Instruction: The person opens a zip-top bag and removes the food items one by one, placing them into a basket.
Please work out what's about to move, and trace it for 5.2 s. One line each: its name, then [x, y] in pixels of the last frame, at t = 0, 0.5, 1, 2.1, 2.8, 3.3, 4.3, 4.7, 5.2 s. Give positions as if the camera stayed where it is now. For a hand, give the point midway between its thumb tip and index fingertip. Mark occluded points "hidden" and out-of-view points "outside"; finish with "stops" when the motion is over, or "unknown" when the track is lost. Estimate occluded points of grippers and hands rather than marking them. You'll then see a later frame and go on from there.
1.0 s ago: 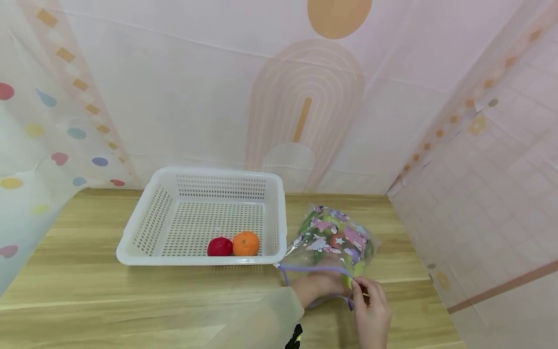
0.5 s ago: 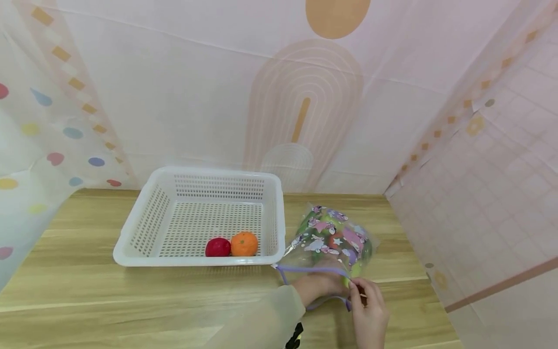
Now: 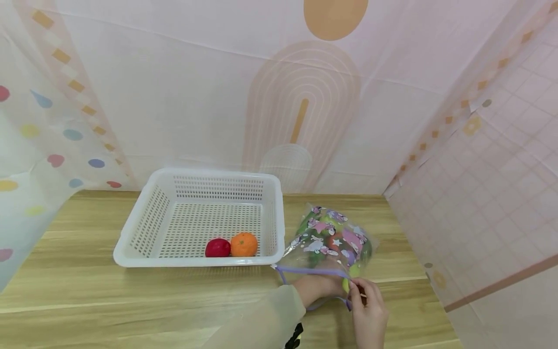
yellow-green pear: [350, 274] [349, 275] [348, 274] hidden [336, 271] [329, 272] [318, 280] [312, 282] [304, 279]

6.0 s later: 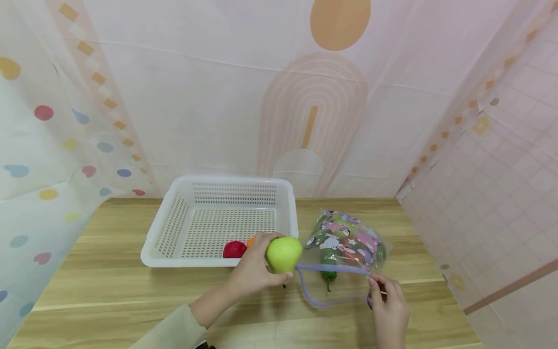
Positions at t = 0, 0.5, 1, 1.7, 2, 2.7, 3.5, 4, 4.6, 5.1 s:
yellow-green pear: [283, 255] [255, 237] [223, 230] [212, 236] [212, 237] stops
left hand: [276, 255] [247, 238] [214, 228] [202, 235] [203, 237] [201, 234] [211, 226] [229, 234] [250, 250] [272, 266]

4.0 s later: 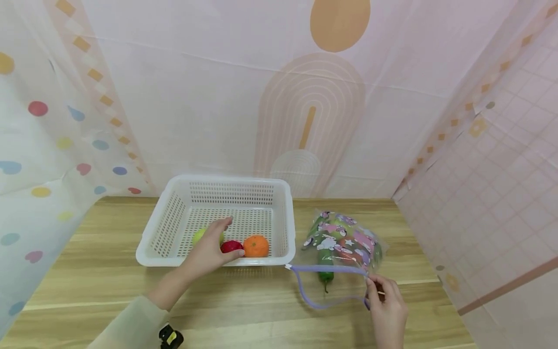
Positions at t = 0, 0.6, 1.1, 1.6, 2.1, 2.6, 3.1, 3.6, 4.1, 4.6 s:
left hand: [226, 234] [247, 250] [269, 267] [291, 284] [307, 291] [313, 284] [317, 270] [311, 264] stops

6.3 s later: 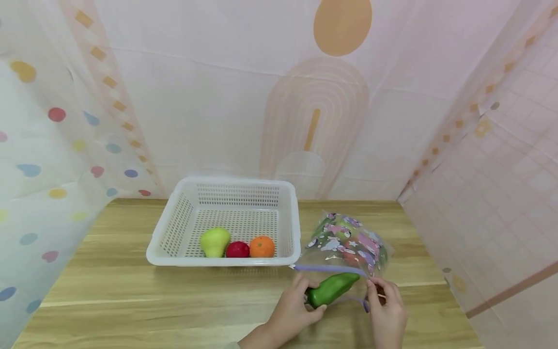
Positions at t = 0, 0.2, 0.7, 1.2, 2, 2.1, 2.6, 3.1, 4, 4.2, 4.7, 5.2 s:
green chili pepper: [332, 288] [326, 288] [303, 285] [272, 271] [213, 232] [206, 229] [193, 233] [195, 236] [202, 226] stops
left hand: [308, 296] [302, 295] [281, 293] [250, 280] [194, 244] [188, 241] [177, 239] [177, 241] [180, 238] [183, 236] [199, 235] [227, 243]

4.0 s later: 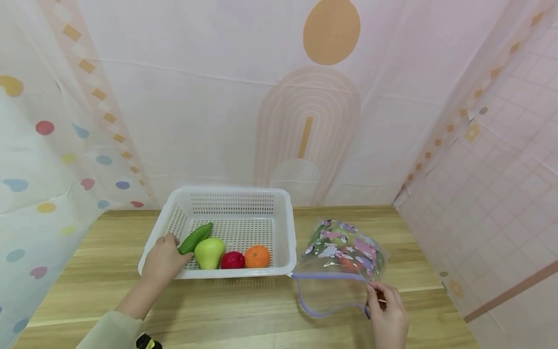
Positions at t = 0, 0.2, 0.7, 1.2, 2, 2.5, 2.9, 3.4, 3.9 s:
left hand: [173, 250] [177, 247] [193, 246] [221, 254] [263, 278] [283, 289] [296, 295] [314, 297] [321, 288]

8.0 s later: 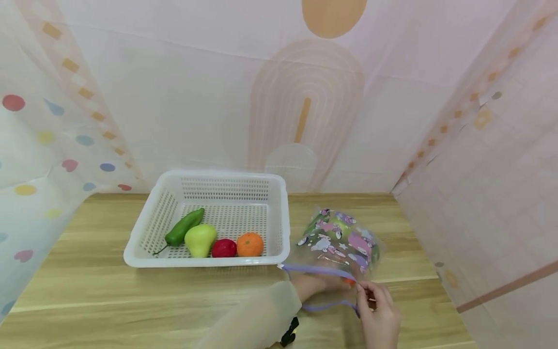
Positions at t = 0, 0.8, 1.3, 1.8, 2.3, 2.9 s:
orange-red persimmon: [347, 278] [341, 287] [335, 298] [321, 303] [303, 278] [272, 226]
left hand: [338, 277] [331, 286] [323, 296] [308, 303] [291, 280] [260, 228]

